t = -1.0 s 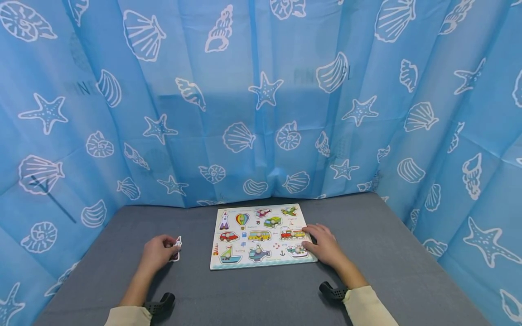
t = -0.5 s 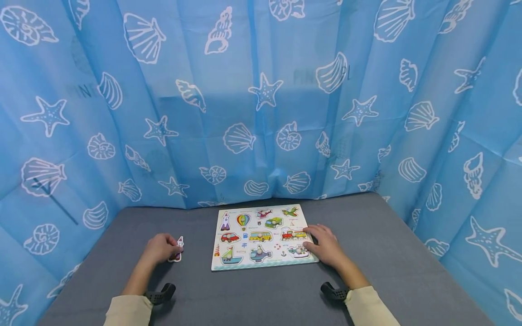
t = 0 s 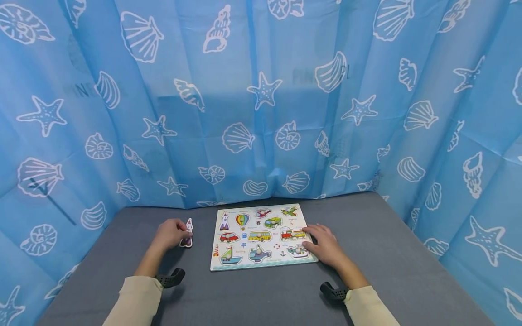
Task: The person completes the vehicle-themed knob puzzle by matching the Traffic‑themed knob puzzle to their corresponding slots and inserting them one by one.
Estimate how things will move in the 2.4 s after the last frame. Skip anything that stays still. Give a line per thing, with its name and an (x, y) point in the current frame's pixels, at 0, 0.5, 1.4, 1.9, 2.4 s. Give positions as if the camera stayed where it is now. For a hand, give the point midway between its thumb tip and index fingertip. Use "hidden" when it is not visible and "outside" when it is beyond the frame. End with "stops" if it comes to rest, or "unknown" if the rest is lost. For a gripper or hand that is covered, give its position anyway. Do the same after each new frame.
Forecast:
rocket puzzle piece: (188, 235) (205, 222) (223, 217) stops
left hand: (193, 235) (211, 222) (229, 218) (229, 220) (230, 222)

